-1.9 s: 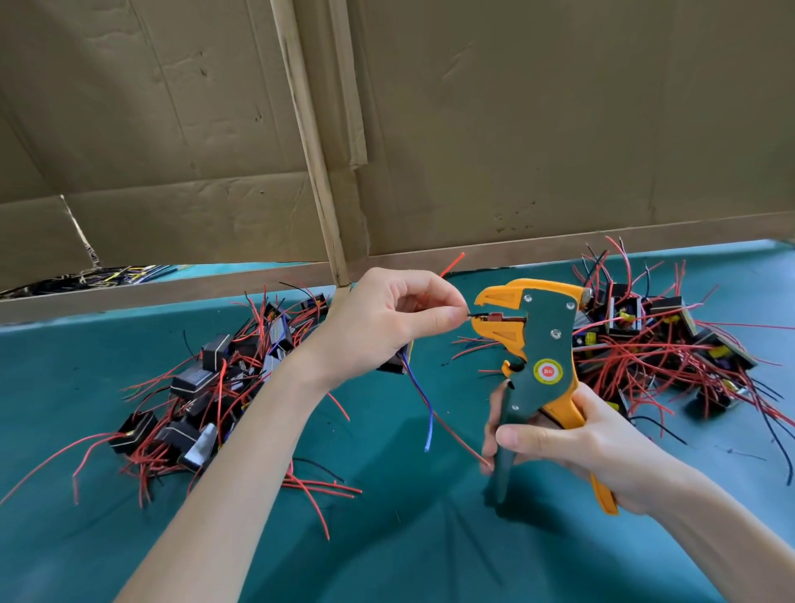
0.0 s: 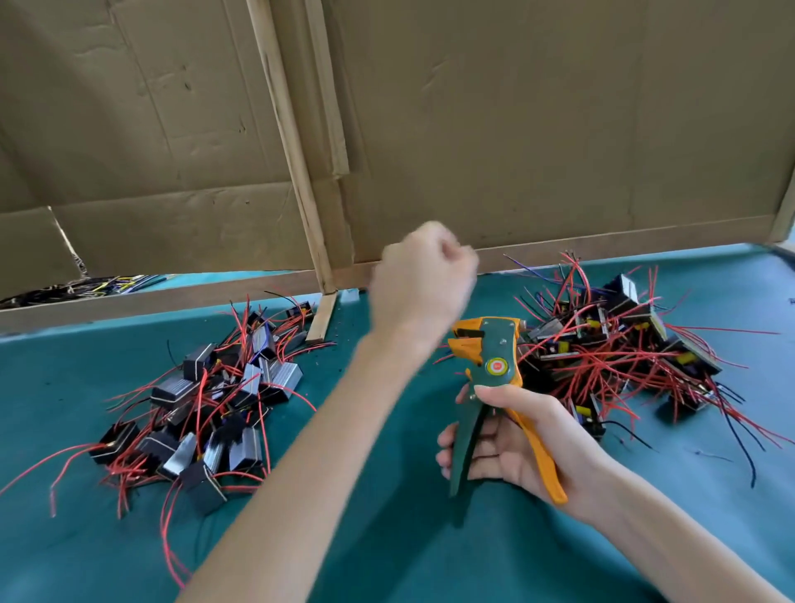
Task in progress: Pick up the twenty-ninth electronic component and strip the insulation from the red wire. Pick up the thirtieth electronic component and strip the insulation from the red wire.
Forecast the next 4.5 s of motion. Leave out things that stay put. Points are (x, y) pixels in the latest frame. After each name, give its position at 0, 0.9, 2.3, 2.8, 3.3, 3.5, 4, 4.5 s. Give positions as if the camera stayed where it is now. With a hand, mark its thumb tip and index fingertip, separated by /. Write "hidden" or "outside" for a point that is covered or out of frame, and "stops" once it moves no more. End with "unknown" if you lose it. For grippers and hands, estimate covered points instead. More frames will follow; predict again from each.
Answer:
green and orange wire stripper: (494, 373) (497, 372) (510, 361) (504, 365) (493, 377) (493, 381) (494, 383) (492, 389)
black component with red wires: hidden hidden (375, 359) (370, 356) (364, 368) (363, 371) (369, 375) (361, 373)
left hand: (460, 247)/(452, 246) (307, 363)/(302, 358) (362, 322)/(350, 304) (379, 309)/(389, 296) (416, 309)/(416, 316) (423, 320)/(421, 328) (428, 318)/(428, 332) (427, 328)/(425, 339)
right hand: (468, 400)/(451, 410) (469, 401)/(451, 404) (486, 392)/(462, 386) (474, 399)/(457, 390) (462, 419)/(447, 403) (460, 424)/(446, 405) (453, 430)/(445, 407) (454, 444)/(442, 423)

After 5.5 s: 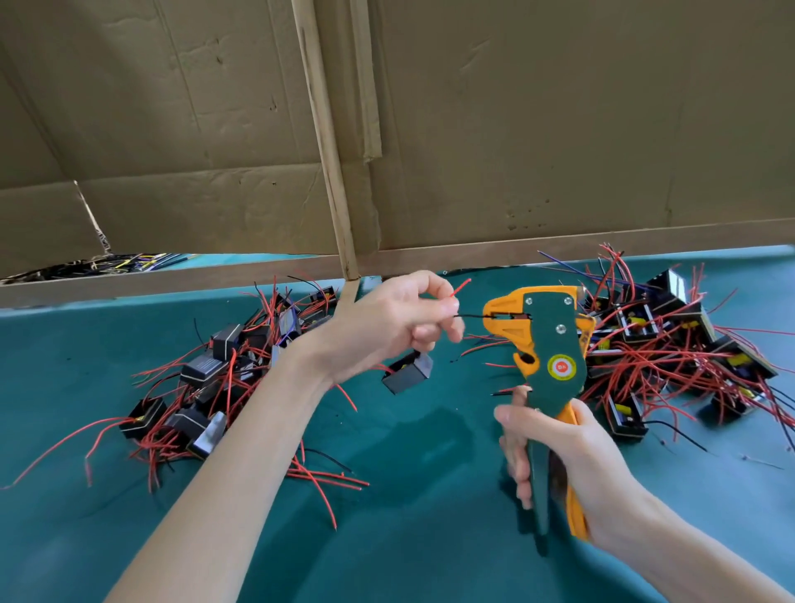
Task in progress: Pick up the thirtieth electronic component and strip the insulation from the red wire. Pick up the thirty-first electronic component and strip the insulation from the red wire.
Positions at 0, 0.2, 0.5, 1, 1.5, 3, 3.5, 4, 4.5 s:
green and orange wire stripper: (556, 374) (562, 367) (571, 360) (552, 374) (551, 380) (561, 367) (557, 366) stops
black component with red wires: (407, 372) (416, 376) (411, 348) (410, 354) (405, 353) (629, 269) hidden hidden hidden
left hand: (459, 304)/(453, 311) (451, 302)/(459, 323) (460, 293)/(474, 308) (472, 307)/(479, 317) (475, 314)/(481, 325) (612, 243)/(627, 232) unknown
right hand: (492, 426)/(522, 457) (501, 417)/(494, 409) (513, 411)/(499, 400) (501, 431)/(485, 421) (497, 435)/(488, 426) (512, 418)/(474, 397) unknown

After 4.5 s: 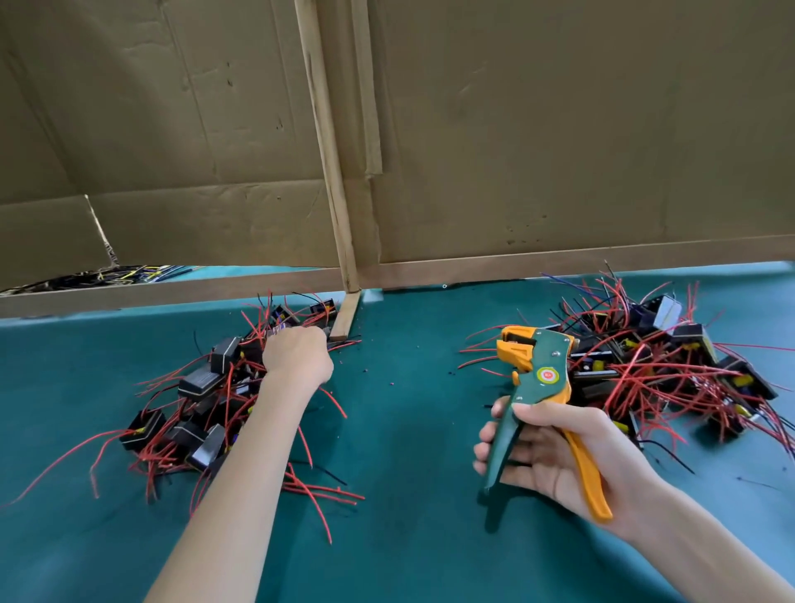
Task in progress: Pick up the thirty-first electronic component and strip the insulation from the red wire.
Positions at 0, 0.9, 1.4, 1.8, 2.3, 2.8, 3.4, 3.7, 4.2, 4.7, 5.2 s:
green and orange wire stripper: (545, 382) (547, 379) (548, 377) (548, 378) (547, 378) (547, 378) (545, 383) (542, 389) (540, 398) (544, 402) (546, 402)
black component with red wires: hidden (358, 377) (396, 362) (413, 357) (407, 359) stops
left hand: (307, 362)/(312, 365) (395, 340)/(391, 343) (430, 311)/(427, 306) (441, 301)/(442, 295) (431, 306)/(430, 303) (411, 309)/(426, 306) (464, 313)/(465, 315) (470, 323)/(471, 329) (469, 332)/(467, 338) stops
right hand: (517, 431)/(488, 415) (511, 422)/(489, 418) (510, 419)/(488, 416) (510, 421)/(488, 417) (509, 420)/(488, 415) (509, 420)/(487, 416) (497, 438)/(478, 427) (496, 444)/(477, 430) (492, 453)/(480, 437) (492, 448)/(493, 446) (492, 453)/(499, 451)

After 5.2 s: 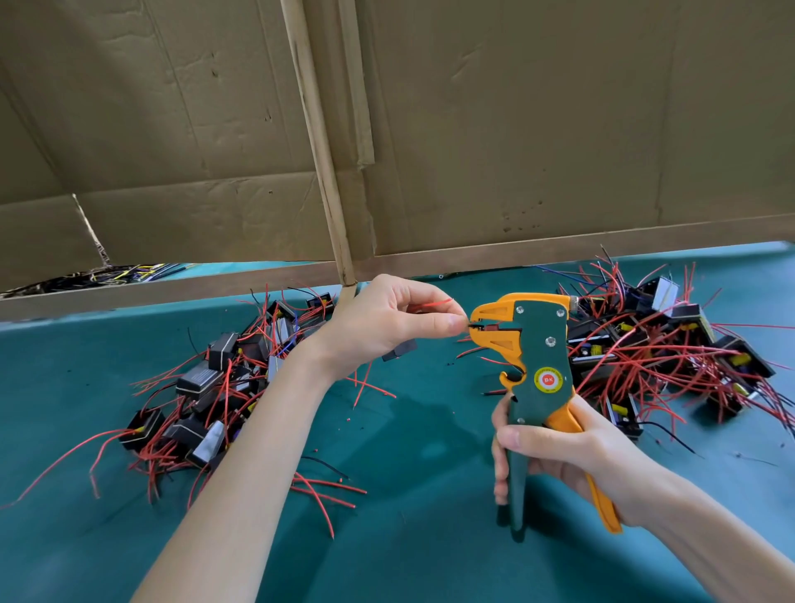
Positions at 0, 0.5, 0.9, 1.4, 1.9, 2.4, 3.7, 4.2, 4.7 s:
green and orange wire stripper: (545, 387) (548, 387) (551, 364) (554, 360) (552, 365) (544, 380) (529, 372) (528, 375) (527, 378)
black component with red wires: (400, 349) (401, 351) (395, 377) (401, 370) (407, 363) (392, 357) (484, 275) (554, 278) (629, 281)
left hand: (465, 320)/(467, 329) (464, 322)/(463, 330) (432, 321)/(441, 328) (441, 328)/(448, 318) (468, 310)/(483, 303) (469, 320)/(473, 320) (493, 185)/(492, 185) unknown
right hand: (493, 438)/(500, 436) (492, 441)/(502, 445) (501, 419)/(483, 412) (508, 406)/(491, 404) (505, 416)/(489, 410) (502, 431)/(484, 426) (502, 430)/(479, 424) unknown

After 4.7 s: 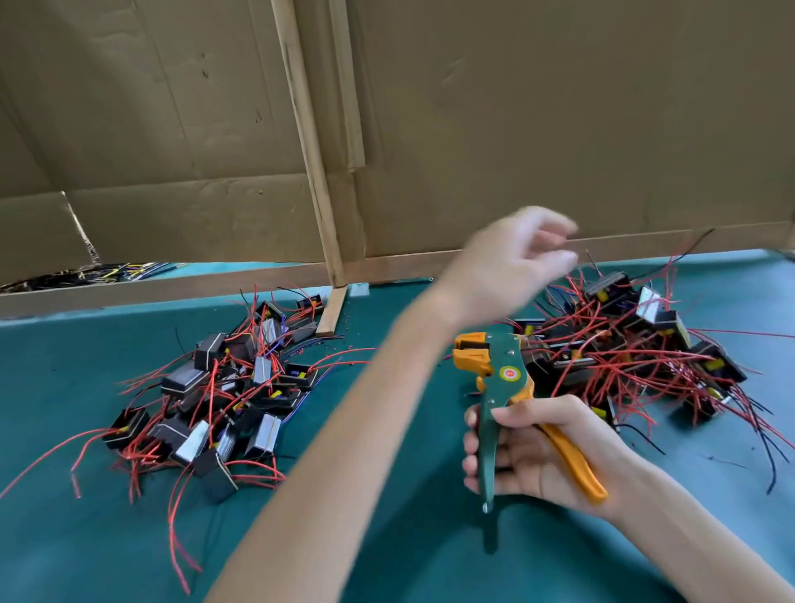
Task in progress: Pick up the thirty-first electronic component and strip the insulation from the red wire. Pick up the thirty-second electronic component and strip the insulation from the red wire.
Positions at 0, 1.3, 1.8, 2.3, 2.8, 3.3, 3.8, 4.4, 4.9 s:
green and orange wire stripper: (507, 380) (528, 364) (528, 364) (528, 364) (526, 374) (525, 376) (525, 383) (521, 374) (539, 359)
black component with red wires: hidden (402, 391) (408, 382) (400, 357) (398, 356) (397, 359) (391, 360) (409, 377) (404, 366)
left hand: (563, 265)/(566, 241) (355, 348)/(374, 362) (416, 343)/(407, 333) (428, 301)/(440, 297) (457, 312)/(460, 314) (459, 312)/(462, 318) (455, 323)/(459, 328) (454, 315)/(449, 321) (435, 361)/(439, 369)
right hand: (474, 434)/(455, 440) (498, 409)/(477, 405) (495, 413)/(475, 405) (491, 419)/(471, 410) (479, 425)/(470, 411) (480, 429)/(470, 416) (476, 432)/(474, 426) (473, 420)/(470, 419) (495, 401)/(478, 398)

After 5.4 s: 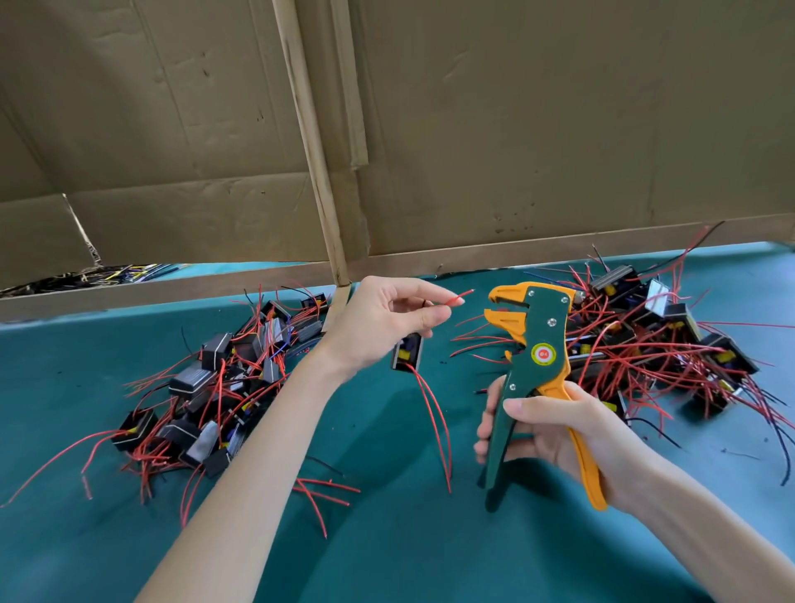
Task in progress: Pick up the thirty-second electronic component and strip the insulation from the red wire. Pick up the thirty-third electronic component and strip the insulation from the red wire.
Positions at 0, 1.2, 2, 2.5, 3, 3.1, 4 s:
green and orange wire stripper: (540, 361) (533, 386) (522, 368) stops
black component with red wires: (407, 352) (383, 361) (449, 274) (639, 175) hidden hidden hidden
left hand: (447, 312)/(459, 301) (455, 333)/(461, 334) (456, 200)/(465, 201) (597, 124)/(611, 116) (564, 285)/(552, 240) (459, 287)/(463, 276) (388, 350)/(381, 339)
right hand: (501, 413)/(481, 407) (479, 445)/(489, 438) (493, 420)/(467, 414) (488, 415)/(459, 413) (493, 411)/(466, 413) (498, 414)/(472, 416) (499, 409)/(470, 410)

